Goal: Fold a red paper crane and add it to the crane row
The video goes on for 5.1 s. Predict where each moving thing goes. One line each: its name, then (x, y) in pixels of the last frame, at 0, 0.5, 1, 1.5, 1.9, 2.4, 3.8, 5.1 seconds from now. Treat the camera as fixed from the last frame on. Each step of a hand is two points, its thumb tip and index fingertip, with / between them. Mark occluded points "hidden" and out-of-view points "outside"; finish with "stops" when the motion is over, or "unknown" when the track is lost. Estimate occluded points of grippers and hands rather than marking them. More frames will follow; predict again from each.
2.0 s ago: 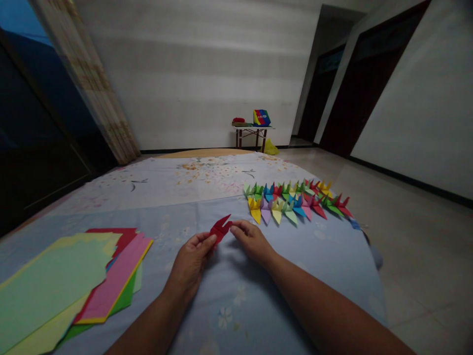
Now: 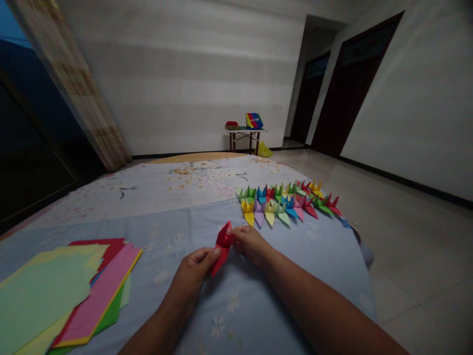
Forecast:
red paper crane: (222, 248) (223, 247) (223, 247) (224, 246) (221, 247) (223, 245) (225, 245) (212, 248)
left hand: (221, 249)/(226, 257) (224, 250)/(226, 258) (226, 253)/(228, 258) (226, 253)/(227, 263) (225, 252)/(227, 257) (228, 257)/(229, 259) (229, 261)/(230, 261) (214, 244)/(216, 244)
right hand: (227, 230)/(235, 241) (225, 235)/(234, 243) (225, 233)/(232, 243) (227, 232)/(233, 241) (225, 232)/(232, 243) (225, 232)/(231, 242) (228, 230)/(235, 240) (229, 227)/(225, 228)

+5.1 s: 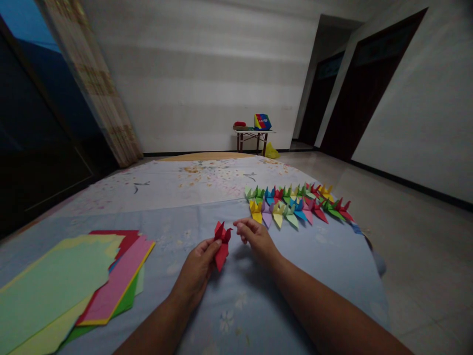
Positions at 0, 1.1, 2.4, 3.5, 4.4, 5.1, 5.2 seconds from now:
red paper crane: (222, 245) (224, 247) (223, 243) (238, 236) (242, 226) (241, 201) (240, 196)
right hand: (238, 225)/(234, 226) (236, 232)/(234, 232) (229, 237)/(227, 237) (244, 229)/(241, 229) (247, 220)/(244, 220) (245, 198)/(241, 199) (244, 190)/(240, 192)

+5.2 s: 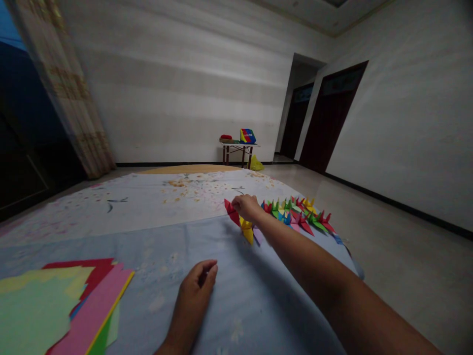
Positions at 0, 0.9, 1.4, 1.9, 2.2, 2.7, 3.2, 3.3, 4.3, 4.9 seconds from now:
stack of colored paper: (55, 310) (55, 310) (55, 310) (55, 310) (55, 310) (55, 310) (55, 310) (55, 310) (55, 310) outside
left hand: (219, 267)/(218, 263) (216, 269)/(218, 265) (217, 268)/(217, 265) (218, 276)/(218, 271) (218, 278)/(216, 274) (219, 282)/(224, 276) (210, 282)/(212, 278) (192, 278)/(196, 274) (88, 296)/(98, 282) (67, 305)/(67, 307)
right hand: (236, 206)/(232, 208) (236, 206)/(234, 207) (233, 201)/(229, 197) (221, 275)/(217, 261) (224, 277)/(221, 266) (224, 259)/(219, 256) (222, 270)/(217, 269) stops

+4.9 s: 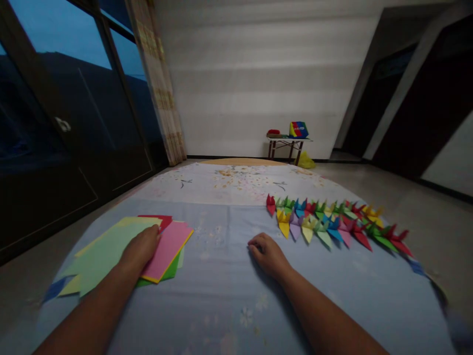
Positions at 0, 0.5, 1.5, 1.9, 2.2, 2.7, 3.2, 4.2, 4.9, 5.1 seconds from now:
blue paper sheet: hidden hidden (179, 230) (179, 229) (179, 229) (195, 232) (241, 245) (251, 262) (250, 255) (250, 249)
stack of colored paper: (118, 251) (124, 249) (133, 246) (132, 244) (135, 245) (140, 244) stops
right hand: (251, 247)/(248, 246) (251, 245)/(247, 245) (251, 247)/(247, 248) (252, 248)/(247, 249) (252, 248)/(248, 248) (248, 241)/(245, 246) (258, 237)/(257, 243) (265, 246)/(266, 226) (271, 276)/(261, 273) (277, 254)/(273, 257)

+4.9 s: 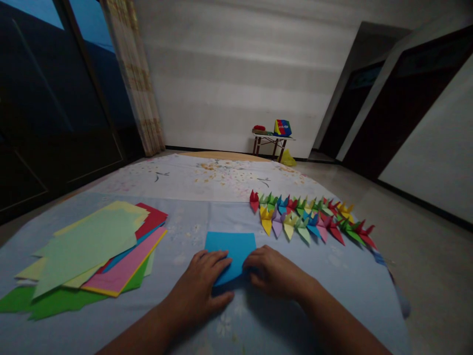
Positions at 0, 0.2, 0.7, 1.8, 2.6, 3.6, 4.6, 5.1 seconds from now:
left hand: (227, 295)/(232, 262) (218, 268)/(223, 264) (215, 254)/(210, 241) (219, 263)/(223, 261) (218, 264)/(221, 262) (220, 265)/(220, 262) (219, 265)/(220, 261) (219, 269)/(219, 261)
right hand: (254, 279)/(243, 276) (260, 254)/(255, 257) (255, 250)/(254, 231) (263, 258)/(257, 244) (263, 259)/(259, 244) (263, 262)/(269, 260) (264, 260)/(269, 259) (255, 250)/(256, 248)

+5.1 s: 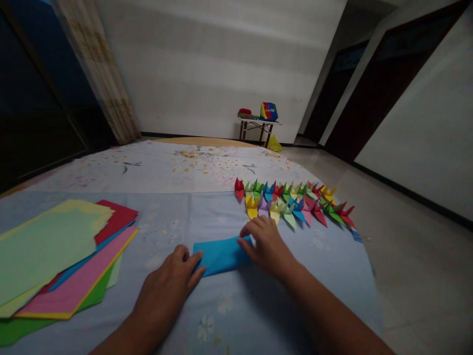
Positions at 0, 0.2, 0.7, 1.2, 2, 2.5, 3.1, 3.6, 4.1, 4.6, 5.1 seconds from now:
blue paper sheet: (222, 254) (208, 254) (221, 255) (217, 257) (215, 251) (216, 258) (223, 248) (226, 266) (221, 250) stops
left hand: (200, 268)/(201, 258) (199, 268)/(201, 260) (201, 268)/(202, 259) (200, 268)/(201, 257) (226, 291)/(229, 263) (193, 291)/(198, 276) (205, 260)/(213, 260) (205, 265)/(215, 259) (214, 273)/(213, 273) (211, 266)/(208, 241) (214, 277)/(219, 263)
right hand: (239, 245)/(241, 241) (211, 259)/(215, 254) (241, 256)/(242, 247) (236, 252)/(239, 244) (235, 256)/(237, 250) (237, 257)/(238, 253) (246, 270)/(237, 243) (244, 272)/(232, 273) (229, 261)/(229, 262) (231, 251)/(231, 231) (231, 247)/(231, 227)

